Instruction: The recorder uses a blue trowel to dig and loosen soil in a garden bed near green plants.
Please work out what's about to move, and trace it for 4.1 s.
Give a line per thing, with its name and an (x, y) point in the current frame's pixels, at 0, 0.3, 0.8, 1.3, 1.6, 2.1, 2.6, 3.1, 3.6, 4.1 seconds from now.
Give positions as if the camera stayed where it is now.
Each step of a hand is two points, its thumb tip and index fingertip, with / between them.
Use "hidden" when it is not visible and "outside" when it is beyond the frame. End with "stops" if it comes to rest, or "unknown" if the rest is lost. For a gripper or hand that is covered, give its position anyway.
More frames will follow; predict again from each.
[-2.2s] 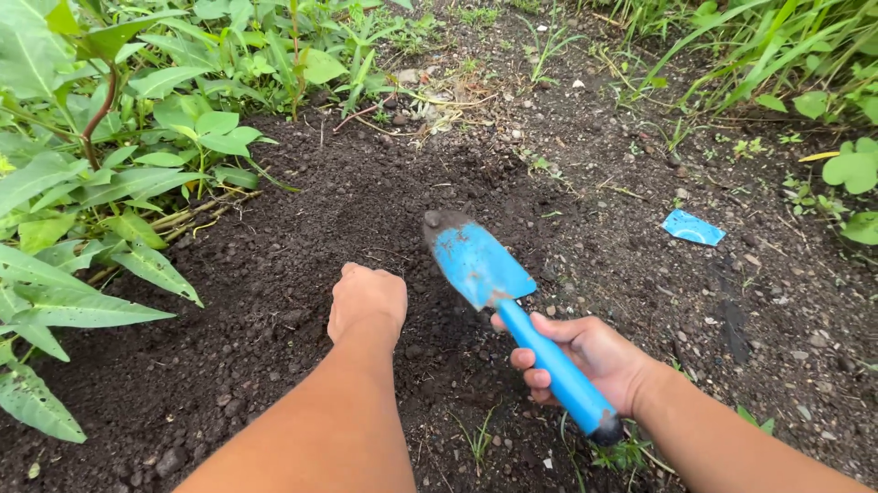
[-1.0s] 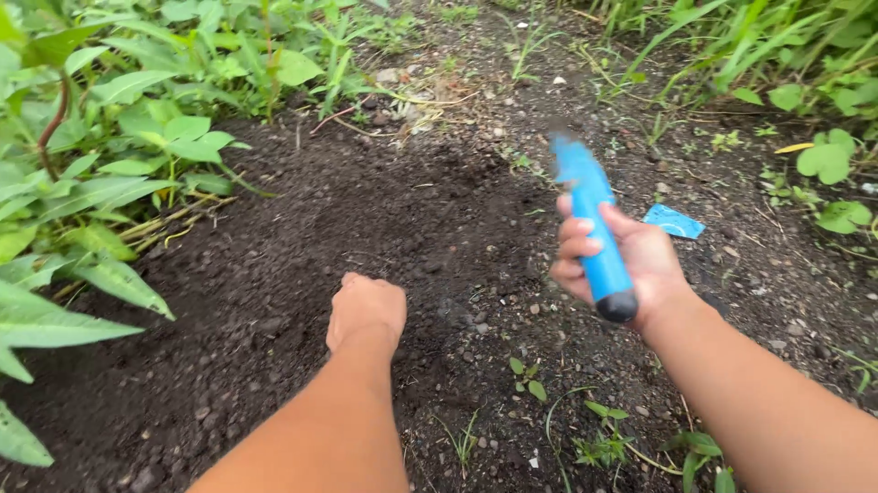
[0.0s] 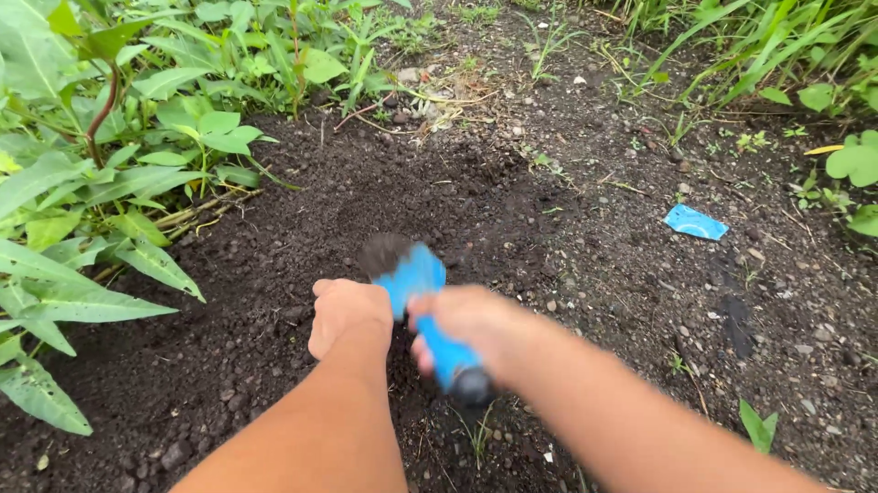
blue garden trowel: (425, 314) (463, 280) (429, 314) (455, 316) (422, 251) (438, 319) (508, 262) (450, 251) (491, 284) (487, 302)
left hand: (361, 285)/(334, 296) (352, 291)/(325, 299) (355, 296)/(330, 301) (354, 302)/(332, 301) (355, 302)/(333, 301) (358, 297)/(335, 306) (350, 300)/(327, 307) (342, 289)/(330, 303) (354, 293)/(335, 305) (354, 296)/(337, 309)
right hand: (415, 305)/(417, 325) (449, 266)/(454, 285) (412, 309)/(418, 330) (444, 309)/(449, 325) (413, 248)/(414, 266) (429, 311)/(434, 324) (493, 255)/(490, 263) (440, 269)/(464, 239) (480, 293)/(492, 263) (478, 311)/(478, 294)

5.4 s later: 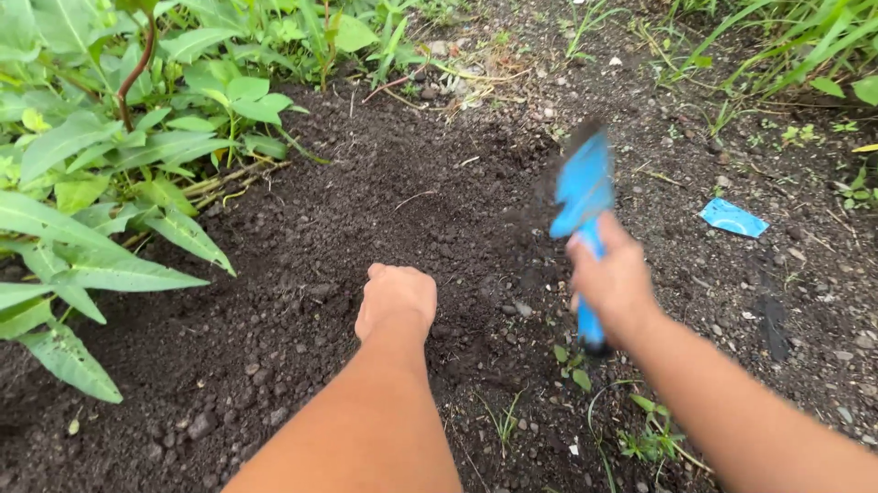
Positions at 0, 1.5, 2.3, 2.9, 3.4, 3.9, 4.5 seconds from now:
blue garden trowel: (587, 230) (536, 287) (529, 274) (526, 277) (538, 267) (535, 265) (528, 265)
right hand: (571, 244)/(576, 222) (531, 288)/(529, 272) (514, 272)/(513, 270) (511, 284)/(512, 278) (528, 285)/(540, 247) (523, 283)/(532, 245) (517, 264)/(517, 248)

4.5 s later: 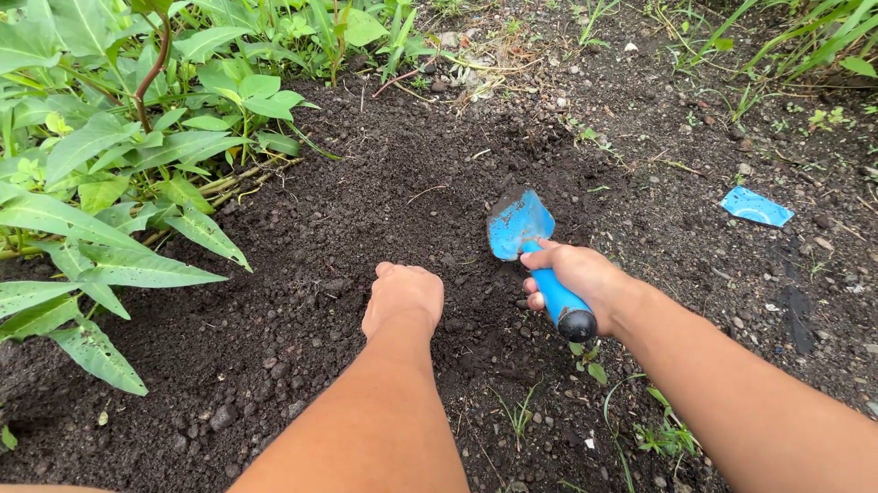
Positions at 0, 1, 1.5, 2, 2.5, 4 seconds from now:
blue garden trowel: (536, 260) (518, 271) (531, 264) (574, 248) (551, 264) (522, 270)
right hand: (525, 260)/(526, 243) (512, 284)/(523, 255) (524, 255)/(531, 266) (575, 233)/(574, 247) (545, 265)/(544, 262) (518, 269)/(518, 270)

